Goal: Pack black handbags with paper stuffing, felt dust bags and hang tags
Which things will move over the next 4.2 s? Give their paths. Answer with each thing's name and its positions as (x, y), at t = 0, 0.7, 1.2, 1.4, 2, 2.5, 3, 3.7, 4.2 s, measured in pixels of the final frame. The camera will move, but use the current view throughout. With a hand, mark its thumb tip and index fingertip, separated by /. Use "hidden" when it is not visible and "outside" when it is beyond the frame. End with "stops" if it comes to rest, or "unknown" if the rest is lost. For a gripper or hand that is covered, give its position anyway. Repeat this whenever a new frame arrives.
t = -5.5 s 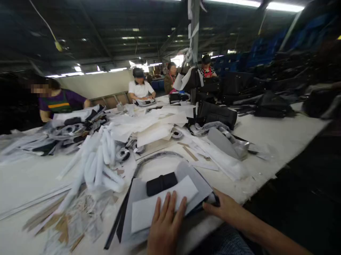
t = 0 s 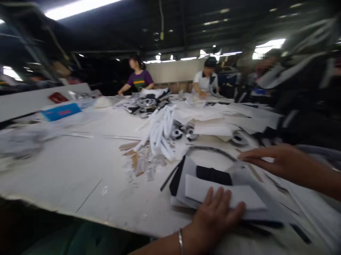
translucent wrapping strip: hidden (249, 189) (239, 182) (237, 177) (232, 166) (230, 163) (231, 162) (249, 190) (252, 199)
left hand: (236, 218)/(246, 209) (233, 216)/(244, 208) (236, 216)/(246, 206) (236, 216)/(246, 206) (236, 209)/(246, 203) (235, 209)/(245, 203) (235, 210)/(247, 203) (234, 215)/(244, 205) (227, 213)/(242, 205)

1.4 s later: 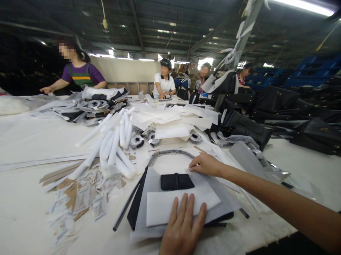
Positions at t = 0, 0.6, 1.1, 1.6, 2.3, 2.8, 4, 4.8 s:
black handbag with white foam and tissue padding: (177, 194) (177, 192) (177, 192) (178, 192) (176, 194) (177, 196) (180, 200) (179, 200)
translucent wrapping strip: (196, 175) (191, 164) (189, 161) (190, 161) (206, 189) (208, 198) (242, 252) (212, 205)
left hand: (199, 220)/(205, 206) (198, 213)/(205, 202) (197, 213)/(204, 202) (198, 214)/(205, 202) (197, 219)/(204, 205) (191, 221)/(202, 205) (189, 219)/(206, 206) (200, 224)/(210, 211)
right hand: (191, 170)/(188, 170) (184, 154)/(184, 155) (183, 151)/(183, 151) (185, 152)/(184, 152) (209, 187)/(205, 189) (224, 213)/(208, 210) (238, 240)/(236, 238) (211, 199)/(201, 189)

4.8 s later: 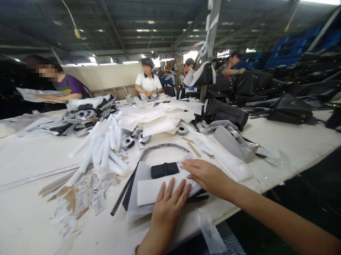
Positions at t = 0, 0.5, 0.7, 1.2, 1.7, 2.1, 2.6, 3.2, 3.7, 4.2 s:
translucent wrapping strip: (191, 181) (190, 178) (190, 179) (208, 231) (209, 232) (210, 237) (193, 187) (187, 179) (188, 185) (188, 180)
right hand: (190, 176)/(182, 170) (182, 172)/(178, 168) (190, 172)/(183, 167) (219, 234)/(203, 222) (219, 239)/(206, 233) (222, 253)/(208, 247) (203, 192)/(191, 194) (189, 175)/(184, 181) (192, 191)/(189, 194) (190, 176)/(187, 179)

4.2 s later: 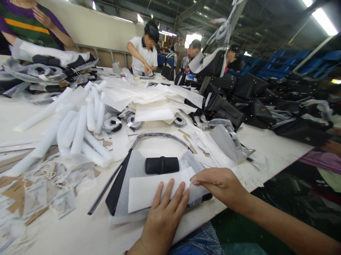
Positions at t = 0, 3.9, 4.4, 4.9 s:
left hand: (186, 206)/(190, 192) (173, 202)/(192, 193) (189, 209)/(193, 192) (187, 206)/(190, 191)
right hand: (197, 181)/(192, 183) (281, 197)/(263, 192) (207, 198)/(206, 192) (188, 180)/(189, 175)

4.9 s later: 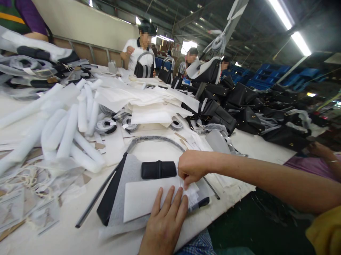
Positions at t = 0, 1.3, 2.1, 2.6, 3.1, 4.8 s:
left hand: (186, 214)/(188, 198) (183, 210)/(188, 196) (186, 215)/(190, 197) (184, 213)/(191, 199) (141, 221)/(165, 206) unknown
right hand: (185, 186)/(187, 180) (179, 176)/(181, 164) (185, 189)/(168, 160) (186, 170)/(179, 160) (193, 205)/(185, 192) (195, 199)/(186, 188)

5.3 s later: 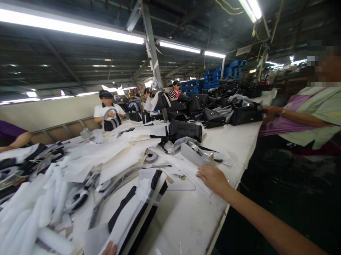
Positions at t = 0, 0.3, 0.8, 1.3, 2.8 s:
black handbag with white foam and tissue padding: hidden hidden (115, 224) (123, 220) (142, 241)
translucent wrapping strip: hidden hidden (131, 184) (143, 184) (166, 216)
translucent wrapping strip: (163, 247) (163, 247) outside outside (99, 235)
right hand: (199, 173)/(197, 175) (186, 202)/(186, 206) (146, 247)/(149, 211) (137, 236)/(130, 234) (112, 231)/(114, 215)

